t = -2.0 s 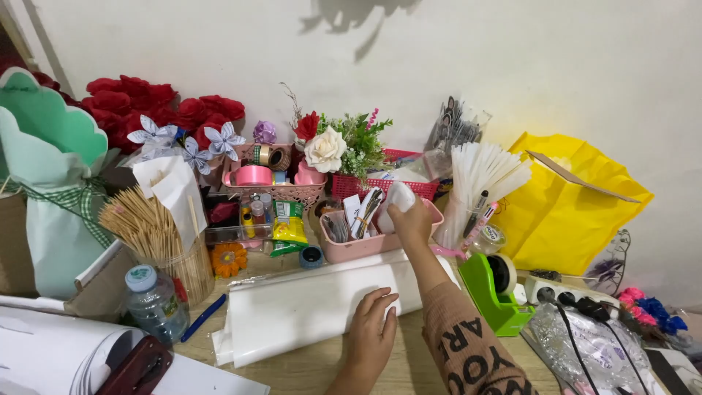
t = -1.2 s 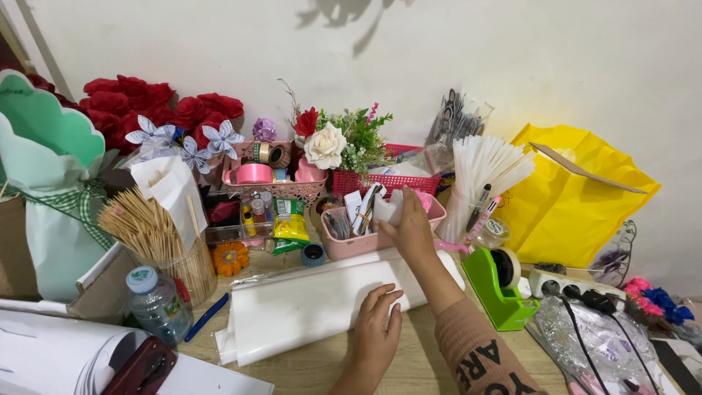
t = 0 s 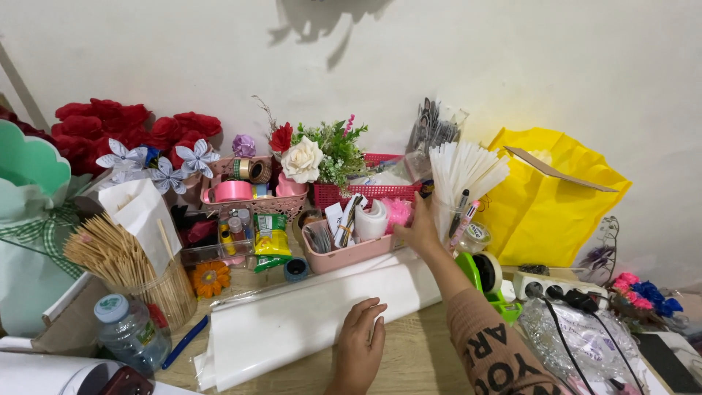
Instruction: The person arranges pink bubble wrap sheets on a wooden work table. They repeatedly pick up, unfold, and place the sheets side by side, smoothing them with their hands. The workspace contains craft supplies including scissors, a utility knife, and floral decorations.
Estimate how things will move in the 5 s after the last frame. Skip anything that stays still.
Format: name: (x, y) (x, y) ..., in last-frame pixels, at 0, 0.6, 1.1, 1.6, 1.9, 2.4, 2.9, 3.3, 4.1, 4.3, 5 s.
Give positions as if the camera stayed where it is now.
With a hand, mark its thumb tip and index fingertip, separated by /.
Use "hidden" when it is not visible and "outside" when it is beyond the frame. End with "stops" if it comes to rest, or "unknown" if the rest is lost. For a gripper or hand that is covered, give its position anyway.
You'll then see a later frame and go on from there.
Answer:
stack of pink sparkly sheets: (398, 212) (398, 205) (431, 319) (430, 384) (423, 389) outside outside outside stops
left hand: (379, 319)/(385, 308) (378, 318)/(383, 306) (363, 320)/(397, 319) (380, 362)/(398, 355) outside/(395, 348) outside/(360, 375) outside outside outside outside outside
right hand: (391, 225)/(417, 191) (397, 206)/(428, 177) (448, 323)/(449, 288) (488, 367)/(430, 343) (433, 382)/(425, 337) outside/(435, 349) outside outside outside outside outside

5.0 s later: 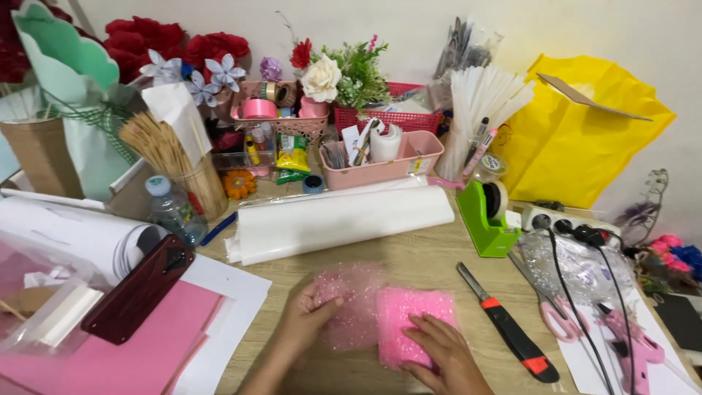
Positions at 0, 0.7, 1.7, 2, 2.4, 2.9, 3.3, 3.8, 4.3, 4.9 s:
pink sparkly sheet: (351, 305) (331, 314) (330, 318) (326, 316) (312, 311) (313, 311) (313, 311) (313, 311) (313, 311) hidden
pink sparkly sheet: hidden hidden hidden (339, 301) (372, 295) (395, 284) (390, 290) (378, 288) (347, 299) (318, 307)
left hand: (343, 298)/(347, 284) (314, 302)/(311, 284) (302, 297)/(306, 287) (295, 297)/(298, 289) (300, 298)/(293, 274) (327, 313)/(326, 296) (334, 308)/(332, 302) (254, 269)/(247, 250) (332, 304)/(319, 266) (304, 300)/(275, 268)
right hand: (403, 368)/(404, 330) (360, 311)/(368, 261) (370, 298)/(368, 295) (377, 292)/(377, 288) (391, 282)/(393, 272) (405, 277)/(411, 267) (403, 279)/(408, 270) (398, 279)/(405, 274) (377, 293)/(379, 279) (347, 317)/(342, 299)

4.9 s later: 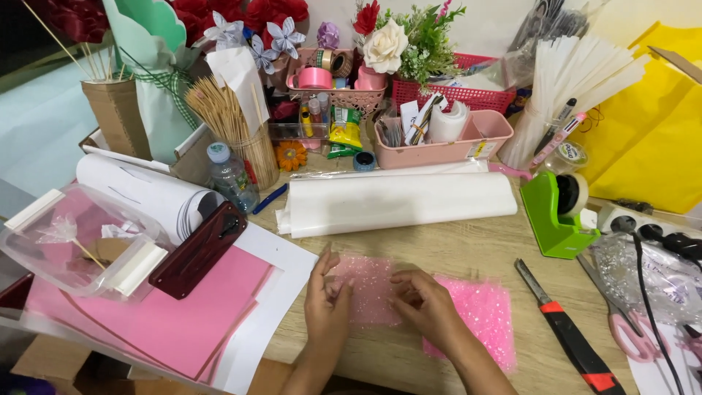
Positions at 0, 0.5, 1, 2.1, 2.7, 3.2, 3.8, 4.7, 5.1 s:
left hand: (353, 282)/(326, 246) (358, 289)/(338, 250) (348, 299)/(331, 259) (365, 299)/(372, 283) (347, 281)/(328, 243) (342, 284)/(329, 241) (366, 292)/(339, 238) (366, 298)/(358, 259) (383, 314)/(380, 272)
right hand: (394, 303)/(390, 285) (391, 307)/(386, 281) (389, 306)/(384, 281) (377, 319)/(371, 276) (390, 276)/(393, 242) (383, 280)/(390, 241) (378, 259)/(364, 230) (378, 265)/(369, 231) (478, 256)/(477, 241)

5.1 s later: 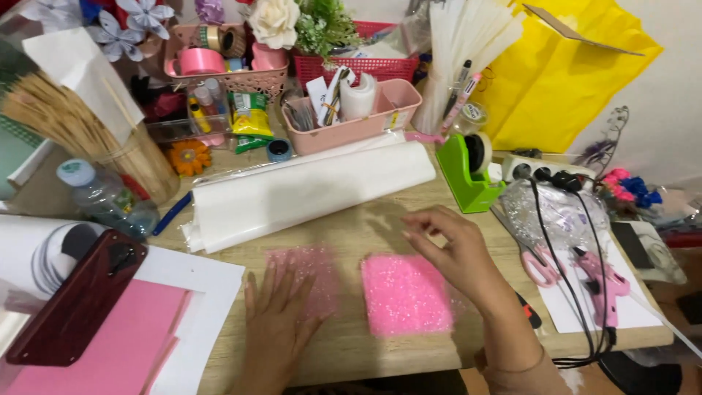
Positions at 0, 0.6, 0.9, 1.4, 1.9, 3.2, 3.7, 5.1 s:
pink sparkly sheet: (304, 281) (304, 281) (304, 281) (304, 281) (304, 281) (315, 265) (384, 199) (285, 304)
pink sparkly sheet: hidden hidden hidden (395, 248) (310, 264) (227, 290) (307, 287) hidden
left hand: (325, 315)/(313, 272) (391, 320)/(377, 296) (391, 323)/(383, 299) (391, 261)/(384, 234) (277, 273)/(266, 250) (216, 330)/(218, 290) (281, 293)/(284, 261) (271, 307)/(265, 269)
right hand: (406, 237)/(403, 222) (436, 284)/(441, 262) (436, 282)/(434, 271) (413, 259)/(402, 207) (344, 245)/(329, 219) (330, 246)/(325, 238) (406, 178)/(407, 171) (344, 321)/(337, 251)

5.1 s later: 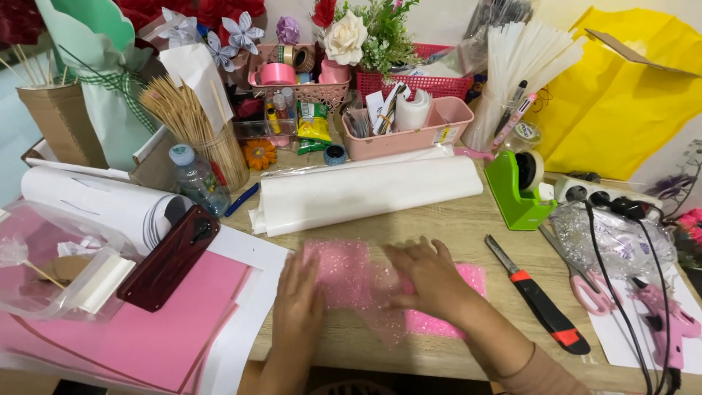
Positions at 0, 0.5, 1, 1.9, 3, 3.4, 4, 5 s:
pink sparkly sheet: (384, 302) (396, 281) (391, 254) (375, 243) (336, 271) stops
left hand: (318, 286)/(317, 250) (343, 309)/(343, 288) (385, 293)/(341, 245) (379, 265)/(382, 250) (303, 278)/(300, 259) (317, 288)/(315, 271) (327, 295)/(322, 280) (436, 344)/(427, 296)
right hand: (382, 311)/(380, 246) (409, 269)/(411, 234) (415, 258)/(412, 252) (469, 276)/(464, 248) (356, 267)/(353, 241) (356, 259)/(363, 213) (455, 278)/(462, 253) (542, 254)/(539, 252)

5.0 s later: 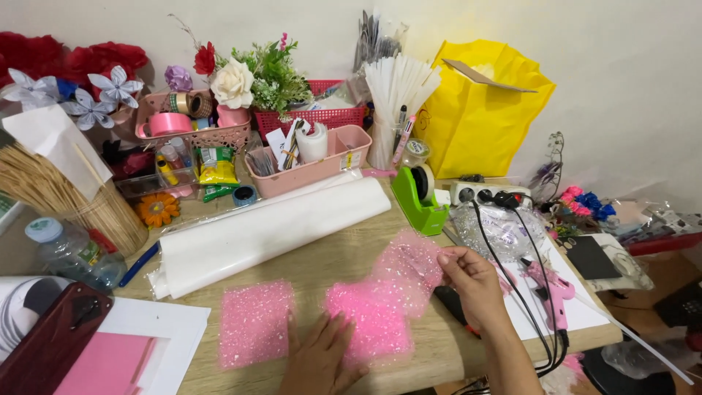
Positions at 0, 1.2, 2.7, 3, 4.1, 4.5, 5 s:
pink sparkly sheet: (408, 271) (381, 297) (386, 296) (380, 293) (294, 318) (257, 319) (266, 316)
left hand: (367, 369)/(352, 321) (355, 306)/(352, 278) (387, 334)/(385, 293) (368, 303)/(373, 296) (260, 286)/(267, 274) (257, 283)/(261, 283) (286, 329)/(283, 289)
right hand: (442, 258)/(439, 257) (409, 288)/(408, 262) (402, 312)/(398, 309) (397, 302)/(387, 295) (385, 282)/(380, 272) stops

